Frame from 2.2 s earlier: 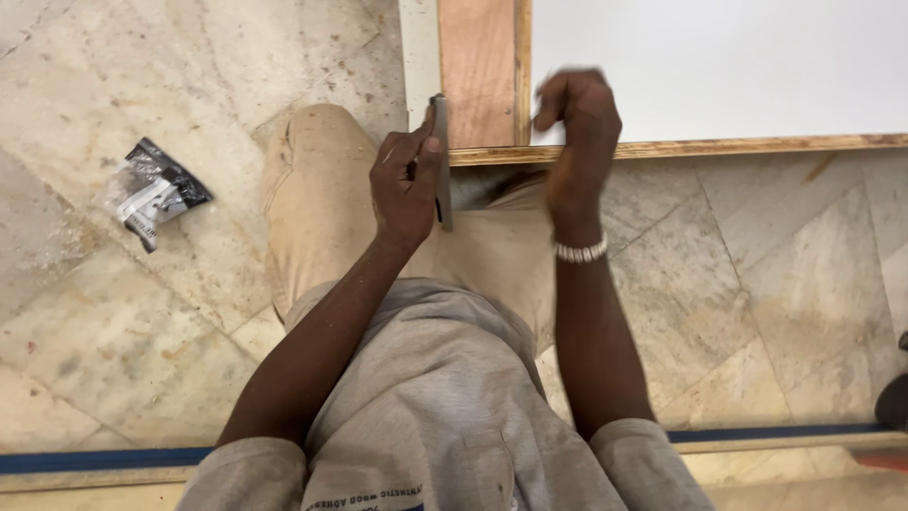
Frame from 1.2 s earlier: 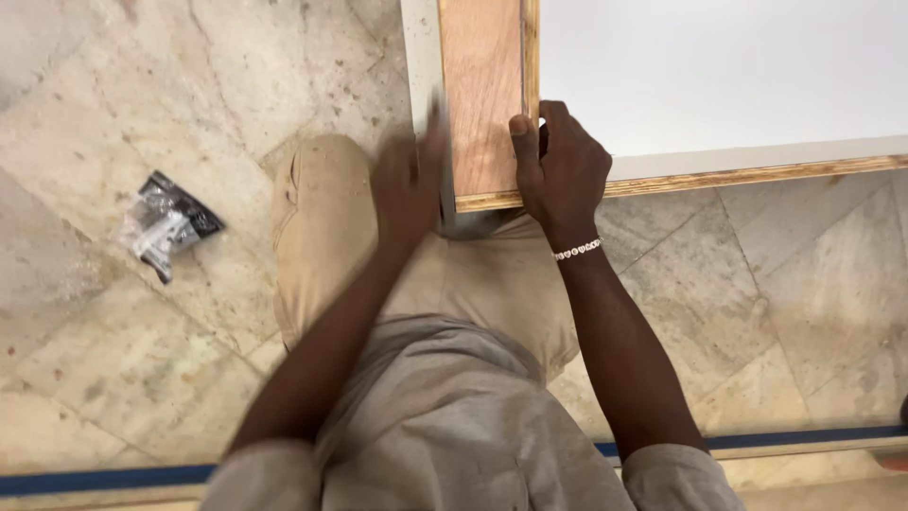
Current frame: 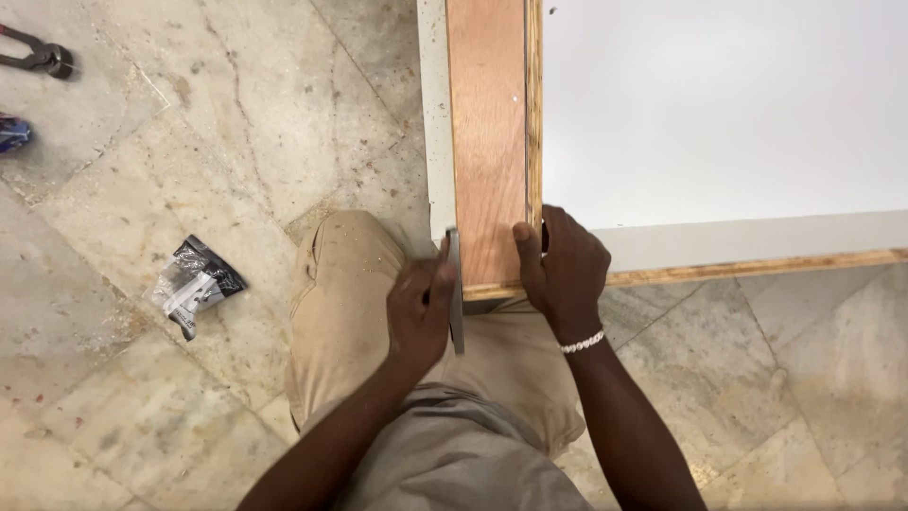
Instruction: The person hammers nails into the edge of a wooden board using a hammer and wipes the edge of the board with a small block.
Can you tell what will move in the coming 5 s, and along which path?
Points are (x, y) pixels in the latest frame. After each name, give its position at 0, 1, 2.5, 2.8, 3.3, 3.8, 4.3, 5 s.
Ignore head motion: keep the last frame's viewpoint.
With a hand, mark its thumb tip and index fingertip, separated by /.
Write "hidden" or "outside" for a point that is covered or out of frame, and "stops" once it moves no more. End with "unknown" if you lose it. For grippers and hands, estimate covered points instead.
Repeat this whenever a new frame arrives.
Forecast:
small metal hand plane: (455, 290) outside (408, 335) (410, 338) (382, 312) (419, 272) (426, 269) (431, 280)
left hand: (442, 259)/(441, 234) outside (404, 325)/(394, 289) (390, 323)/(407, 294) (392, 299)/(402, 277) (404, 263)/(411, 246) (415, 255)/(419, 255) (425, 245)/(419, 243)
right hand: (514, 222)/(533, 227) (498, 221)/(527, 232) (438, 345)/(450, 314) (390, 366)/(408, 313) (390, 360)/(390, 321) (499, 225)/(505, 232) (505, 222)/(509, 234) (509, 211)/(516, 224)

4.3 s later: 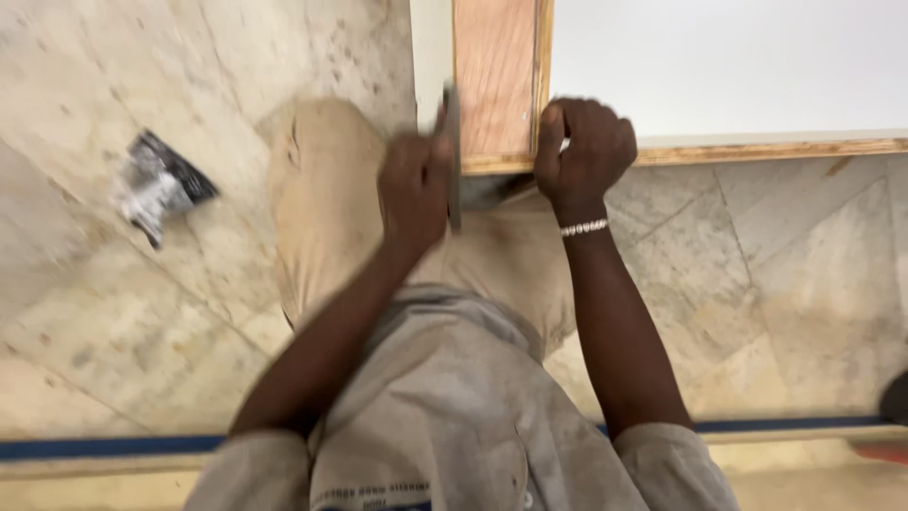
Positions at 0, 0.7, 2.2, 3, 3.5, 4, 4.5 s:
small metal hand plane: (453, 156) (459, 169) (456, 244) (540, 245) (406, 223) (253, 154) (252, 154)
left hand: (442, 138)/(443, 140) (455, 124)/(444, 125) (430, 226)/(442, 186) (500, 102)/(472, 104) (401, 196)/(423, 180) (232, 153)/(263, 151) (253, 161)/(268, 142)
right hand: (554, 96)/(551, 115) (561, 81)/(563, 102) (441, 275)/(460, 217) (569, 273)/(560, 203) (395, 281)/(425, 205) (249, 188)/(255, 155) (255, 206)/(245, 157)

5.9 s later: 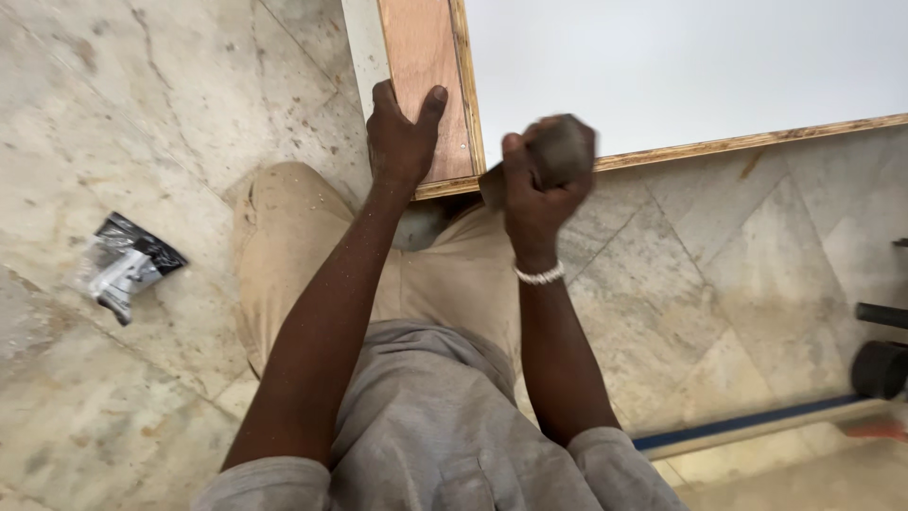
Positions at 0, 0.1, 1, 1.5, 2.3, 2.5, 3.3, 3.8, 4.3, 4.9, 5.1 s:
small metal hand plane: (545, 159) (524, 147) (506, 129) (570, 190) (595, 166) (592, 159) (475, 177) (506, 54) (502, 37) (526, 67) (529, 87)
left hand: (442, 92)/(400, 86) (443, 91)/(401, 88) (441, 73)/(395, 77) (482, 108)/(395, 19) (471, 56)/outside (471, 24)/outside outside (317, 215)/(313, 135) (321, 258)/(336, 188) (183, 259)/(179, 222) (235, 180)/(245, 133)
right hand: (503, 139)/(548, 125) (495, 129)/(521, 120) (480, 105)/(500, 101) (587, 189)/(573, 160) (613, 183)/(583, 133) (574, 165)/(590, 117) (454, 175)/(476, 141) (496, 56)/(513, 28) (493, 43)/(507, 19) (520, 81)/(536, 64) (520, 99)/(539, 81)

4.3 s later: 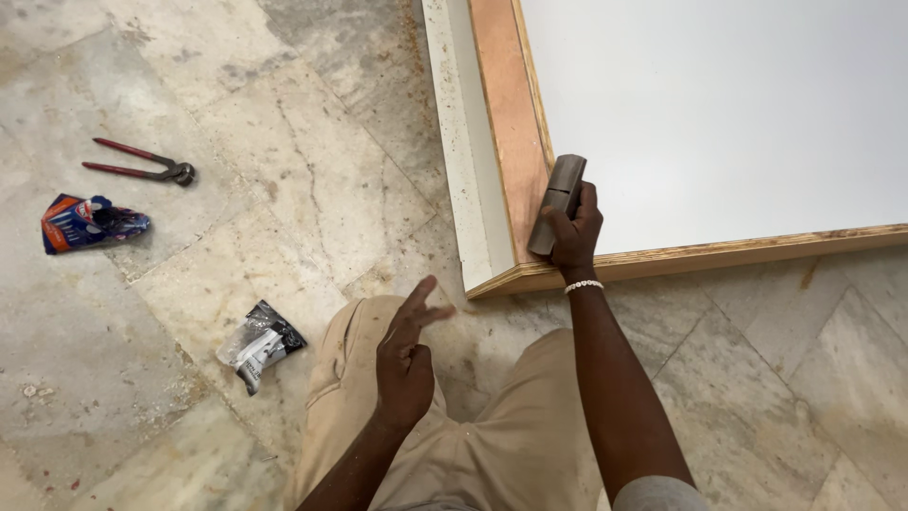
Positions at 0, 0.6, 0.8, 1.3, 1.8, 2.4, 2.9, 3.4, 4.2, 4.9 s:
small metal hand plane: (558, 206) (562, 226) (567, 236) (597, 273) (549, 137) (391, 98) (317, 88) (266, 101) (350, 170) (273, 143)
wooden-handled hammer: hidden hidden hidden hidden hidden hidden hidden hidden outside (348, 138)
left hand: (418, 355)/(439, 302) (324, 346)/(333, 318) (375, 292)/(393, 262) (555, 211)/(545, 181) (544, 146)/(538, 155) (408, 108)/(383, 109) (339, 114)/(324, 113) (273, 108)/(269, 116) outside (352, 208)/(368, 208)
right hand: (551, 210)/(561, 195) (571, 233)/(583, 222) (572, 246)/(586, 234) (573, 292)/(588, 268) (573, 152)/(556, 147) (441, 119)/(465, 94) (313, 83)/(325, 92) (269, 105)/(285, 107) (345, 183)/(359, 177) (354, 141)/(323, 158)

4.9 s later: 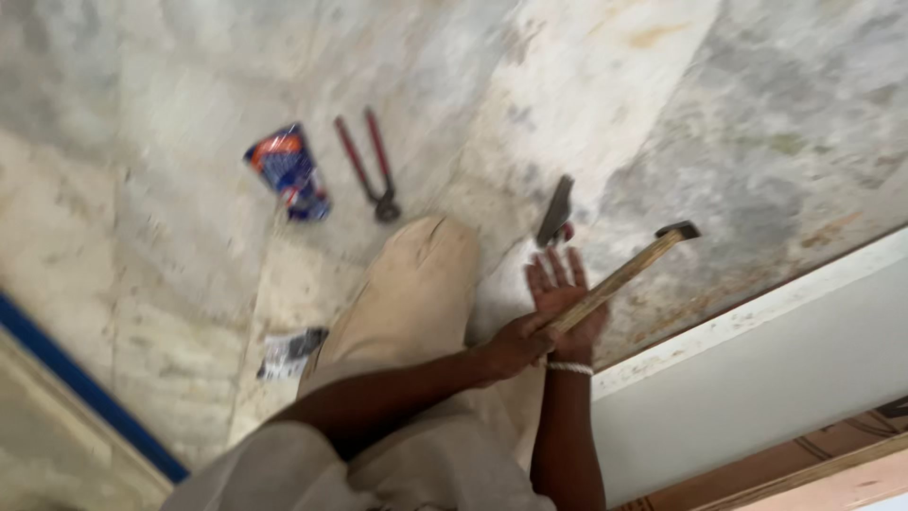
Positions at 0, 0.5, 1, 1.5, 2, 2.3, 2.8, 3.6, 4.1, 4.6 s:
wooden-handled hammer: (617, 281) (574, 363) (552, 369) (541, 378) (524, 370) (480, 329) (353, 305) (396, 258) (457, 253) (566, 340)
black and clear plastic nail packet: (291, 353) (291, 353) (261, 363) (298, 302) (303, 286) (305, 275) (304, 262) (355, 268) stops
left hand: (555, 334)/(562, 334) (420, 212)/(423, 213) (362, 320)/(333, 284) (329, 264)/(313, 265) (321, 281)/(321, 274) (328, 277)/(326, 275) (334, 261)/(331, 263) (351, 243)/(349, 244) (405, 280)/(417, 299) (458, 331)/(461, 354)
right hand: (615, 280)/(577, 255) (560, 373)/(559, 373) (543, 384)/(539, 380) (531, 397)/(526, 390) (513, 379)/(512, 376) (454, 374)/(461, 356) (355, 347)/(361, 333) (387, 301)/(395, 289) (417, 313)/(439, 292) (495, 352)/(526, 346)

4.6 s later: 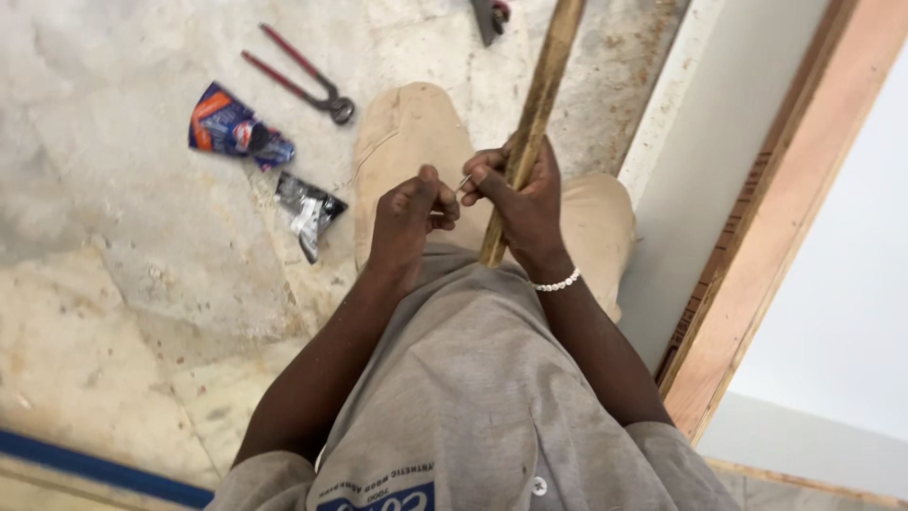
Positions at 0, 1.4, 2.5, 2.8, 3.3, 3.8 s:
wooden-handled hammer: (536, 114) (439, 174) (460, 179) (571, 130) (731, 209) (621, 214)
left hand: (431, 171)/(449, 199) (334, 203)/(337, 196) (324, 224)/(315, 227) (359, 131)/(359, 123) (495, 171)/(502, 137) (239, 179)/(229, 174)
right hand: (476, 166)/(503, 147) (439, 238)/(450, 222) (453, 239)/(460, 219) (510, 216)/(516, 196) (669, 286)/(652, 237) (566, 253)/(572, 242)

